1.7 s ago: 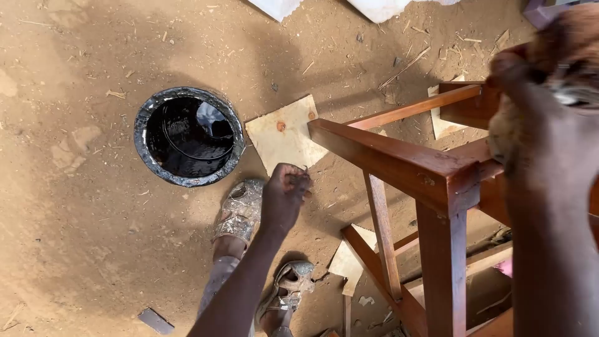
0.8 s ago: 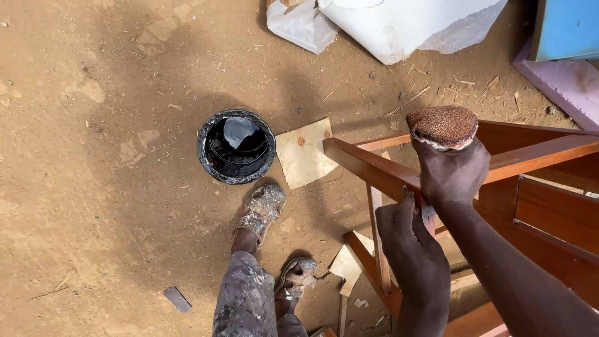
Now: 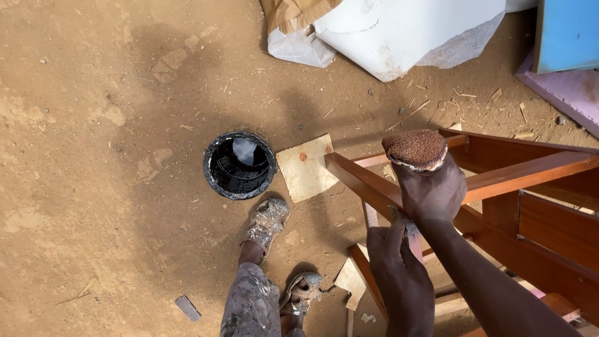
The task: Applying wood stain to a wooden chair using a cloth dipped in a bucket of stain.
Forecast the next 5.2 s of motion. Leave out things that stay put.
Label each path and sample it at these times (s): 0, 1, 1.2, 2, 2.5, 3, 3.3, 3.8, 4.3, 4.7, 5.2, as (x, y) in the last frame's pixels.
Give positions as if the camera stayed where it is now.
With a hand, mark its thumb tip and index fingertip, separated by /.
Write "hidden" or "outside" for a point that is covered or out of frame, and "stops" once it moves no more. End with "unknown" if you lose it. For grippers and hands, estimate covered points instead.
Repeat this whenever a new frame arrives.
stain-soaked cloth pad: (415, 150) (417, 152) (417, 146) (417, 144) (414, 143) (416, 141) (415, 137) (419, 141) (420, 141) (423, 147) (423, 149)
small folded sandpaper piece: (397, 212) (370, 199) (377, 208) (393, 207) (389, 209) (393, 204) (400, 202) (403, 208) (398, 208) (393, 211) (406, 242)
left hand: (407, 242)/(411, 217) (373, 213)/(374, 201) (394, 215)/(375, 204) (390, 207)/(385, 209) (387, 211)/(387, 205) (391, 208)/(388, 207) (394, 203)/(394, 201) (400, 209)/(399, 209) (397, 209)/(395, 206) (389, 208)/(387, 211) (400, 239)/(402, 244)
right hand: (392, 158)/(419, 153) (395, 161)/(419, 156) (393, 157)/(416, 150) (395, 154)/(409, 153) (392, 155)/(410, 150) (392, 151)/(412, 146) (391, 145)/(414, 141) (395, 150)/(417, 147) (395, 151)/(418, 149) (400, 157)/(422, 154) (396, 157)/(417, 155)

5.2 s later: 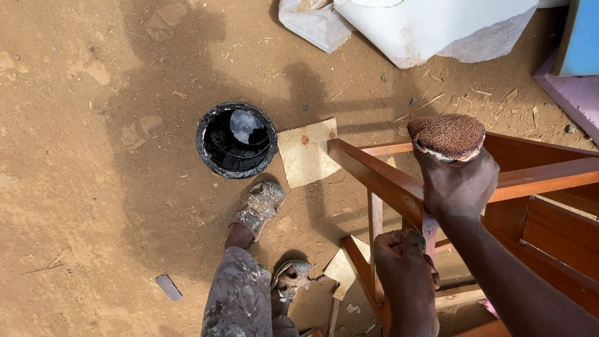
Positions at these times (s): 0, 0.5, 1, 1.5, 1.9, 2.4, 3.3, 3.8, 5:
stain-soaked cloth pad: (446, 137) (444, 138) (445, 138) (503, 250) (441, 315) (437, 309) (445, 320) (451, 328) (512, 257)
small folded sandpaper piece: (416, 236) (419, 239) (383, 252) (380, 335) outside outside (382, 325) outside (308, 173)
left hand: (410, 232)/(412, 238) (416, 238)/(412, 240) (382, 245)/(380, 239) (385, 329)/(385, 325) outside/(388, 336) outside/(382, 335) (379, 319)/(378, 321) outside (504, 332)/(463, 269)
right hand: (416, 143)/(438, 144) (415, 145)/(440, 145) (418, 146)/(432, 147) (472, 226)/(491, 227) (417, 310)/(428, 300) (415, 305)/(425, 300) (424, 318)/(428, 310) (423, 322)/(425, 320) (500, 219)/(509, 218)

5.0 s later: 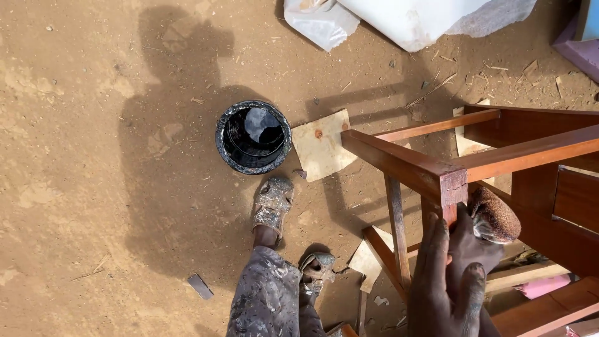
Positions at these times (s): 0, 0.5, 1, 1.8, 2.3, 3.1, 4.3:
stain-soaked cloth pad: (493, 216) (498, 207) (304, 191) (244, 122) (270, 173) (363, 160) (373, 156)
wooden chair frame: (496, 192) (496, 192) (496, 192) (496, 192) (496, 192) (496, 192) (536, 232)
left hand: (474, 270)/(442, 226) (430, 252)/(427, 220) (303, 210)/(285, 184) (248, 126)/(246, 115) (257, 156)/(270, 157) (354, 153)/(362, 135) (374, 152)/(363, 124)
right hand: (482, 183)/(490, 182) (469, 185)/(478, 189) (283, 206)/(304, 187) (265, 159)/(276, 148) (305, 178)/(290, 171) (478, 229)/(474, 229) (422, 273)/(440, 273)

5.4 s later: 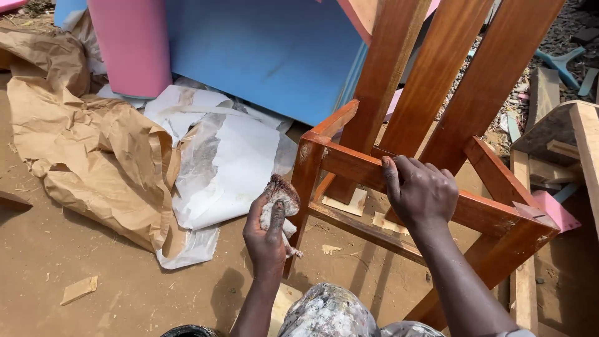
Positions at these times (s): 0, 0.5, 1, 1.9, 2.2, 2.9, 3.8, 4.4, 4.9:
stain-soaked cloth pad: (281, 204) (301, 192) (309, 202) (306, 205) (288, 268) (295, 264) (292, 156) (269, 268) (297, 139)
wooden chair frame: (421, 150) (427, 158) (426, 160) (425, 163) (425, 171) (414, 171) (422, 175) (414, 165) (425, 172)
left hand: (282, 202)/(274, 191) (292, 211)/(310, 203) (296, 217)/(316, 212) (301, 216)/(310, 213) (289, 280)/(290, 273) (291, 257)/(287, 264) (291, 147)/(296, 140) (271, 253)/(267, 250) (300, 126)/(289, 116)
right hand: (387, 160)/(400, 180) (402, 167)/(409, 178) (403, 168)/(413, 188) (386, 184)/(397, 162) (348, 228)/(372, 192) (333, 231)/(344, 221) (335, 230)/(346, 226) stops

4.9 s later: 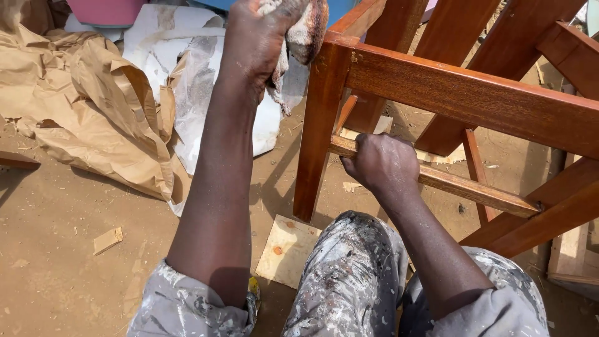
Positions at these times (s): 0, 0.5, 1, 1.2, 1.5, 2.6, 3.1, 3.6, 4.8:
stain-soaked cloth pad: (301, 33) (253, 277) (225, 286) (218, 294) (220, 288) (330, 161) (304, 186) (315, 157) (310, 189)
wooden chair frame: (459, 89) (450, 88) (429, 86) (429, 84) (436, 84) (497, 89) (505, 95) (504, 88) (472, 91)
left hand: (305, 3)/outside (251, 269)/(238, 259) (230, 290)/(223, 294) (220, 290)/(219, 302) (224, 290)/(220, 288) (324, 181)/(329, 161) (327, 187)/(323, 187) (332, 166)/(328, 158) (316, 191)/(299, 170)
right hand: (354, 158)/(370, 158) (349, 153)/(364, 146) (370, 160)/(381, 146) (399, 143)/(417, 159) (398, 140)/(420, 156) (397, 149)/(405, 154) (398, 151)/(412, 162) (401, 152)/(412, 163) (394, 147)/(411, 179)

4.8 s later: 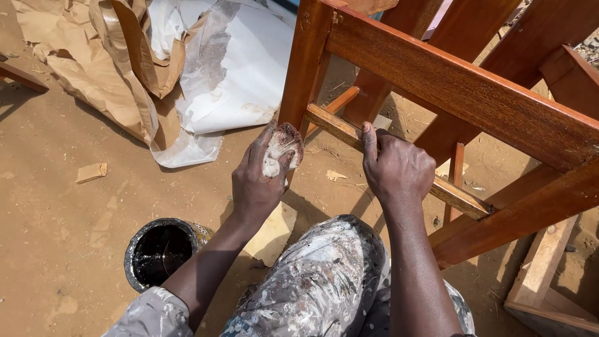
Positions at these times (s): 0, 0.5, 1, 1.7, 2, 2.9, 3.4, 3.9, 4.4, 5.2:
stain-soaked cloth pad: (283, 150) (266, 219) (296, 162) (305, 131) (335, 76) (327, 82) (314, 93) (330, 68) (327, 70) (318, 87)
wooden chair frame: (449, 89) (431, 84) (444, 91) (462, 90) (472, 88) (491, 83) (480, 84) (485, 86) (485, 76) (480, 84)
left hand: (287, 153)/(277, 128) (264, 214)/(260, 213) (318, 166)/(312, 164) (299, 143)/(307, 128) (356, 91)/(357, 93) (310, 90)/(318, 83) (332, 116)/(327, 113) (355, 82)/(346, 84) (343, 87)/(342, 89) (316, 101)/(320, 96)
right hand: (368, 128)/(379, 165) (370, 129)/(380, 168) (371, 134)/(381, 168) (379, 135)/(386, 167) (384, 135)/(386, 162) (391, 127)/(391, 152) (389, 133)/(387, 156) (392, 137)/(389, 154) (392, 136)/(388, 149) (386, 133)/(388, 158)

